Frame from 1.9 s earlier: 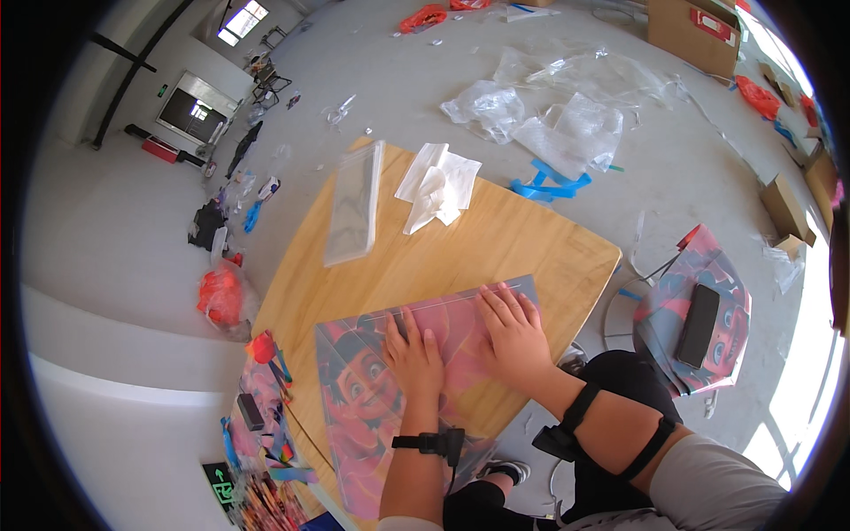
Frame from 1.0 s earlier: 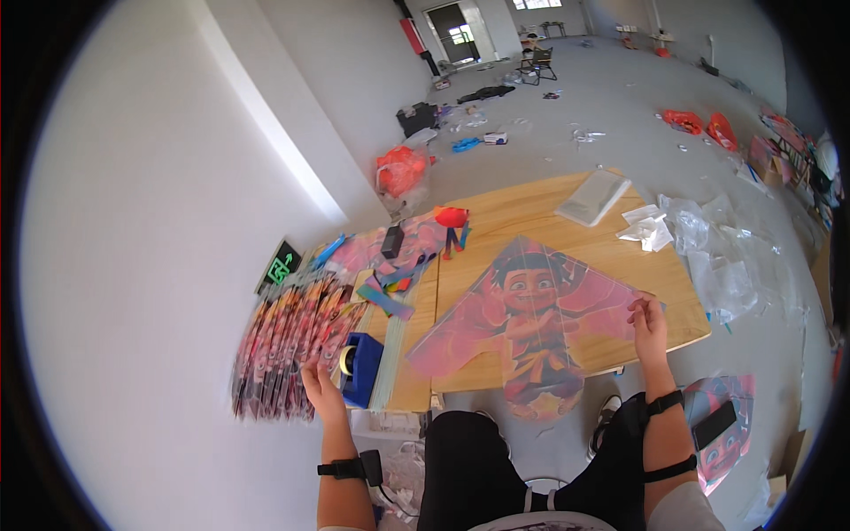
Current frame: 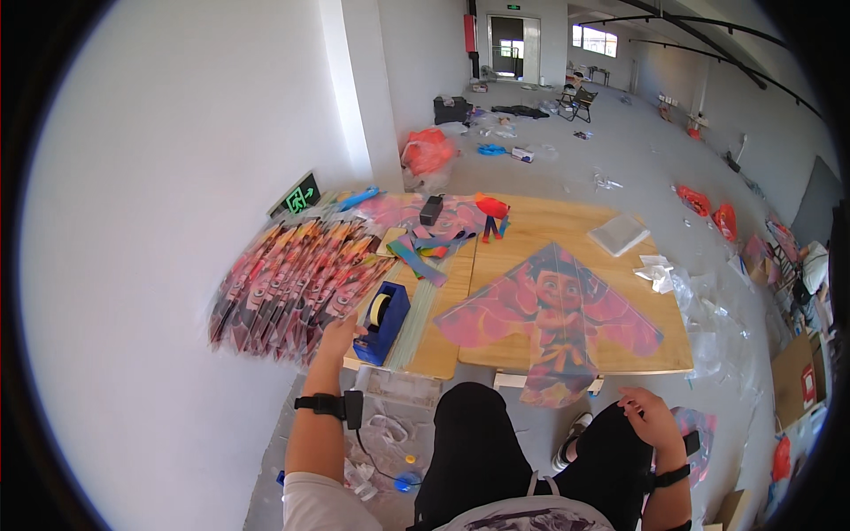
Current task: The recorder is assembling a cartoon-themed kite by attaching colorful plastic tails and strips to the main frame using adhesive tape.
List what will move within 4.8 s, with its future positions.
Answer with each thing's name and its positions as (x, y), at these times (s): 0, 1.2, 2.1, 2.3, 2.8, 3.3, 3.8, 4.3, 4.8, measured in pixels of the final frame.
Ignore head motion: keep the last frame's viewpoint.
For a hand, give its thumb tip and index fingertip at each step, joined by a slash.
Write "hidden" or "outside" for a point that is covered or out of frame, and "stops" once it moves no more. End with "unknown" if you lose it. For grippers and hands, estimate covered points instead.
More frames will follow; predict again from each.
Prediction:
clear adhesive tape strip: hidden (335, 425) (337, 421) (341, 425) (389, 398) (598, 413) (651, 405) (640, 421) (609, 403)
left hand: (353, 313)/(362, 333) (302, 484)/(310, 496) (312, 483)/(311, 492) (320, 485)/(319, 493) (392, 471)/(391, 472) (538, 441)/(545, 427) (634, 408)/(639, 363) (632, 417)/(640, 407) (626, 403)/(632, 388)
right hand: (630, 407)/(622, 392) (367, 346)/(364, 358) (365, 348)/(367, 358) (361, 350)/(366, 359) (425, 311)/(407, 309) (717, 373)/(704, 377) (688, 405)/(684, 393) (654, 419)/(644, 406) (627, 397)/(619, 367)

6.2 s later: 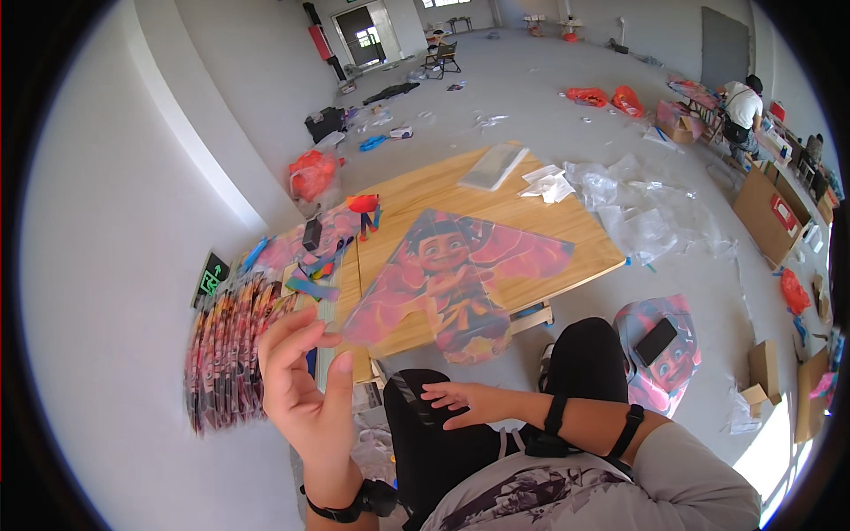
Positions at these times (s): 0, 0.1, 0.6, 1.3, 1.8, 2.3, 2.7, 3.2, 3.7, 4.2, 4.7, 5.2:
clear adhesive tape strip: (396, 381) (393, 381) (403, 386) (456, 309) (508, 262) (515, 239) stops
left hand: (352, 355)/(319, 327) (348, 357)/(314, 327) (308, 344)/(284, 324) (364, 250)/(355, 240) (431, 211)/(426, 210) (441, 207)/(438, 207) (443, 216)/(440, 216) (448, 224)/(443, 226) (449, 225)/(445, 227) (449, 227)/(445, 227) (452, 227)/(447, 228) (445, 226)/(438, 217)
right hand: (447, 428)/(426, 388) (444, 432)/(421, 396) (483, 414)/(478, 408) (556, 361)/(555, 357) (589, 315)/(589, 314) (587, 264)/(589, 264) (581, 254)/(582, 253) (575, 253)/(580, 246) (575, 257)/(580, 249) (573, 258)/(580, 249) (573, 259)/(581, 254) (574, 262)/(585, 260)

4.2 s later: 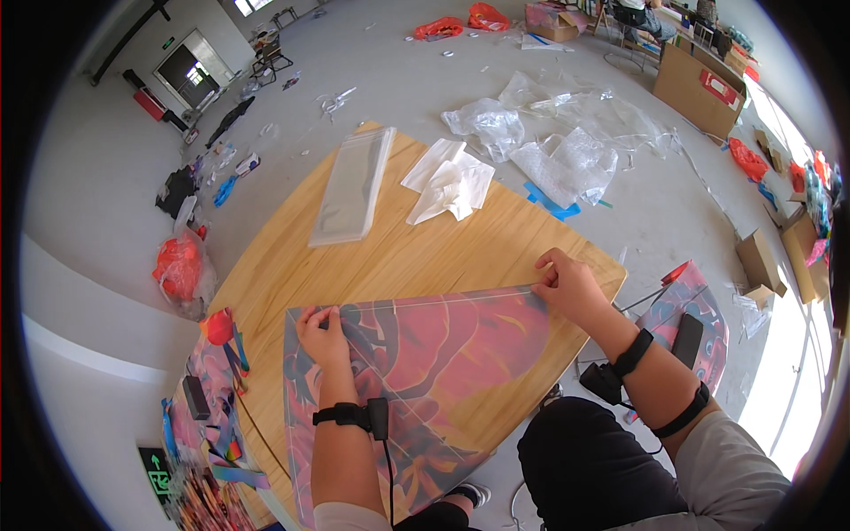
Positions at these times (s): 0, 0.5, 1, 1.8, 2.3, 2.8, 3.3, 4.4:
left hand: (334, 309)/(329, 311) (338, 309)/(332, 313) (329, 309)/(313, 302) (371, 337)/(358, 310) (370, 337)/(351, 310) (378, 335)/(351, 307) stops
right hand: (538, 290)/(543, 270) (539, 290)/(548, 275) (540, 289)/(554, 280) (547, 317)/(531, 296) (561, 297)/(545, 280) (400, 318)/(374, 311) (411, 306)/(394, 307) (458, 305)/(434, 305)

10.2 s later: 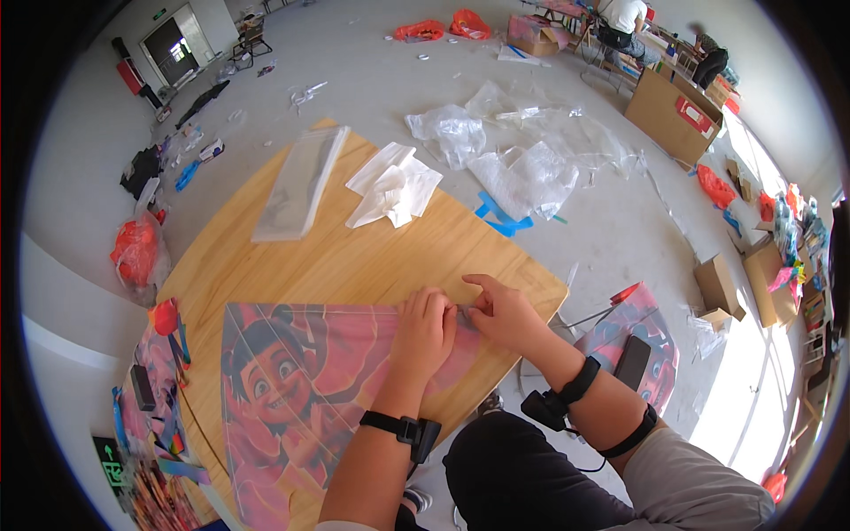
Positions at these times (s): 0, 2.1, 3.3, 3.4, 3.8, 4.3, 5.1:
left hand: (452, 309)/(448, 306) (450, 348)/(451, 310) (407, 353)/(385, 315) (408, 351)/(385, 314) (383, 361)/(362, 329) (386, 413)/(359, 386) (372, 403)/(344, 375)
right hand: (473, 314)/(469, 280) (499, 311)/(487, 296) (498, 350)/(483, 313) (504, 345)/(486, 310) (515, 384)/(499, 359) (505, 460)/(489, 450) (495, 454)/(484, 440)

